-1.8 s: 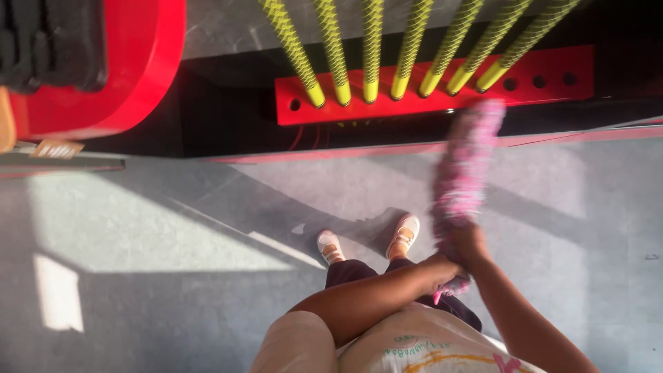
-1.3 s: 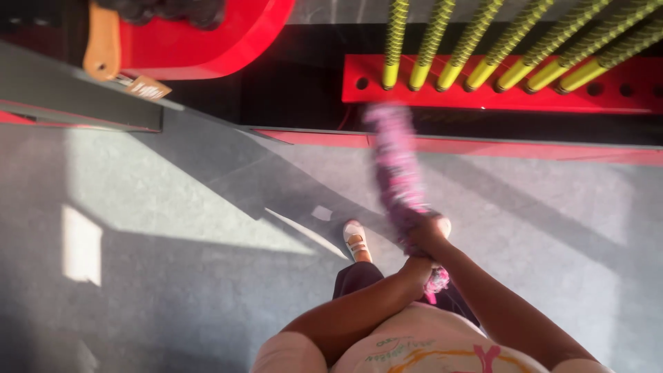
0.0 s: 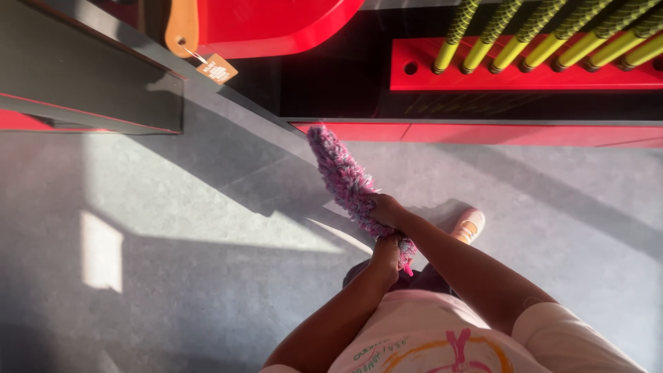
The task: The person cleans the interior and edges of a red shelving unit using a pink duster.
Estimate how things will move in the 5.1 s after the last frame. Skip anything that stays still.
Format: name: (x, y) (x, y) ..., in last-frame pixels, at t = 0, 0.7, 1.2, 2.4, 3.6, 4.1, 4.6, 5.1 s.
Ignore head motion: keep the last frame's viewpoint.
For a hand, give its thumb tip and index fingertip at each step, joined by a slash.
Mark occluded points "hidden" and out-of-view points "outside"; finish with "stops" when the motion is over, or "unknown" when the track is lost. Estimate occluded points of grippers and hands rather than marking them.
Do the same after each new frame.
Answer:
pink fluffy duster: (354, 190) (368, 197) (396, 196) (479, 137) (622, 193) (601, 173) outside outside
left hand: (400, 231)/(405, 230) (399, 253)/(396, 250) (413, 262)/(415, 266) (556, 181)/(558, 187) (630, 230)/(631, 236) (658, 254)/(655, 259) (621, 248)/(618, 245) (600, 183)/(595, 175)
right hand: (372, 213)/(361, 195) (375, 225)/(377, 215) (399, 229)/(399, 221) (528, 160)/(515, 142) unknown

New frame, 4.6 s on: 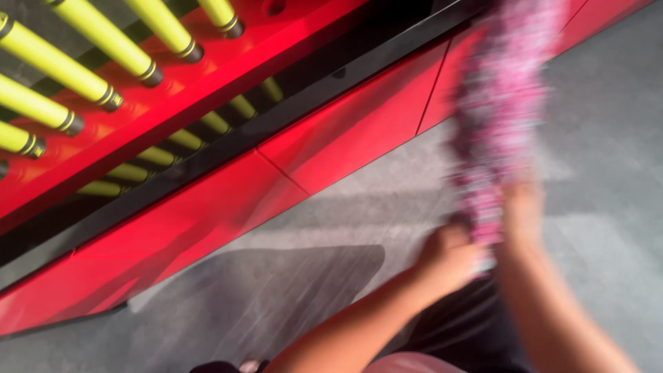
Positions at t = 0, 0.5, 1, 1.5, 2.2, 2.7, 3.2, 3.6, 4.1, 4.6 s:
pink fluffy duster: (499, 114) (425, 84) (537, 32) (587, 44) (573, 17) outside (400, 91) (243, 199) (313, 151) (257, 201)
left hand: (484, 251)/(479, 247) (374, 179)/(371, 172) (468, 149)/(453, 138) (487, 126)/(482, 123) (487, 109)/(477, 106) (479, 69)/(469, 77) (328, 199)/(318, 198) (220, 270)/(215, 271) (254, 244)/(246, 242) (212, 285)/(212, 276)
right hand: (508, 186)/(513, 170) (390, 137)/(416, 111) (496, 99)/(513, 73) (524, 82)/(540, 61) (512, 62)/(539, 31) (498, 35)/(527, 8) (358, 147)/(377, 119) (208, 262)/(216, 226) (286, 193)/(282, 178) (229, 246)/(222, 232)

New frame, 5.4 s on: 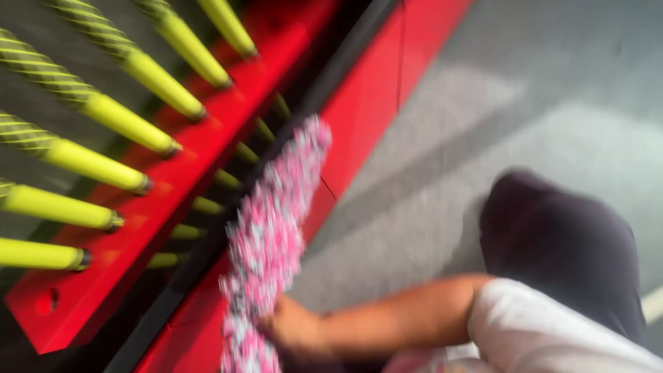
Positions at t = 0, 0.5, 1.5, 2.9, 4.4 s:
pink fluffy duster: (267, 243) (330, 139) outside (431, 25) outside
left hand: (289, 312)/(278, 301) (303, 253)/(291, 243) (447, 46)/(437, 49) (412, 97)/(406, 100) (443, 34)/(429, 44)
right hand: (258, 322)/(242, 299) (314, 190)/(303, 175) (433, 31)/(421, 23) (407, 81)/(406, 67) (428, 19)/(418, 10)

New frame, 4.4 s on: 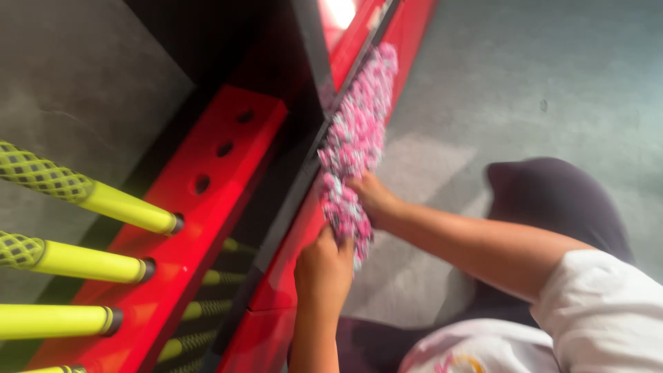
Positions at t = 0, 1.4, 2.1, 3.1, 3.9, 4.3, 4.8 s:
pink fluffy duster: (354, 145) (418, 4) (417, 26) (427, 43) outside outside (399, 79)
left hand: (349, 238)/(338, 241) (413, 69)/(400, 76) (409, 86)/(400, 89) (422, 76)/(414, 80) (418, 45)/(412, 48) (399, 82)/(396, 86) (372, 144)/(367, 149)
right hand: (341, 189)/(328, 181) (396, 46)/(387, 37) (388, 71)/(384, 71) (393, 75)/(391, 76) (404, 23)/(398, 18) (388, 56)/(383, 57) (374, 129)/(370, 127)

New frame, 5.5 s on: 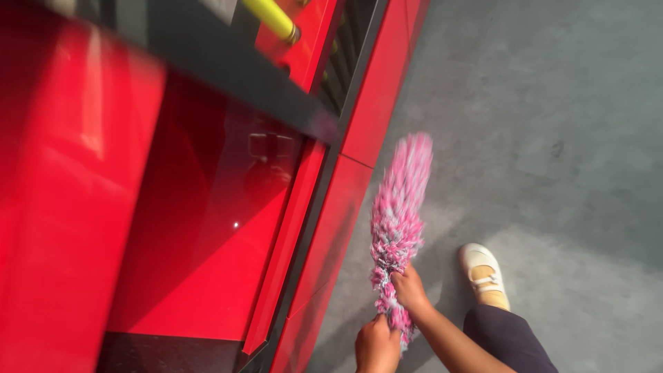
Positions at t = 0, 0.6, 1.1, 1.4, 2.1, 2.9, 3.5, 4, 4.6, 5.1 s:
pink fluffy duster: (398, 228) (361, 69) (365, 156) (413, 23) (382, 154) outside outside outside outside outside
left hand: (393, 324)/(386, 326) (383, 190)/(378, 195) (427, 254)/(421, 257) (417, 166)/(411, 172) (420, 317)/(411, 316) (456, 112)/(443, 123) (480, 22)/(468, 37) (549, 54)/(528, 78) outside outside
right hand: (389, 276)/(380, 271) (366, 144)/(364, 133) (392, 213)/(386, 187) (407, 108)/(402, 96) (396, 247)/(386, 221) (447, 55)/(438, 34) outside (490, 6)/outside outside outside

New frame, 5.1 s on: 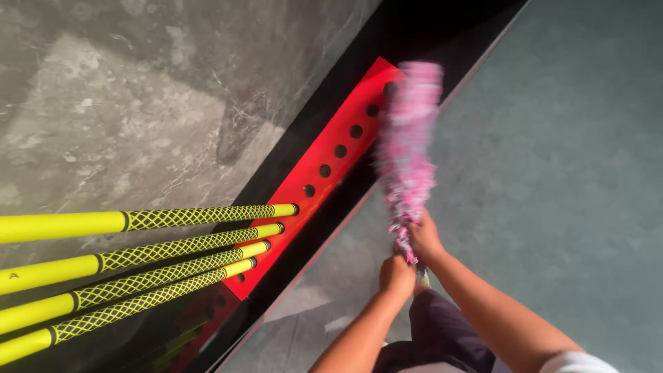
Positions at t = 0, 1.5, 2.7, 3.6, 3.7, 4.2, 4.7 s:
pink fluffy duster: (407, 157) (364, 139) (420, 76) (476, 97) (520, 119) (447, 159) (485, 184)
left hand: (414, 258)/(409, 259) (405, 195)/(411, 197) (444, 147)/(442, 147) (465, 193)/(461, 198) (474, 190)/(471, 191) (466, 225)/(462, 228) (501, 294)/(499, 288)
right hand: (412, 222)/(410, 210) (387, 170)/(382, 161) (435, 111)/(437, 102) (468, 165)/(471, 159) (491, 159)/(493, 152) (450, 206)/(450, 200) (493, 249)/(493, 230)

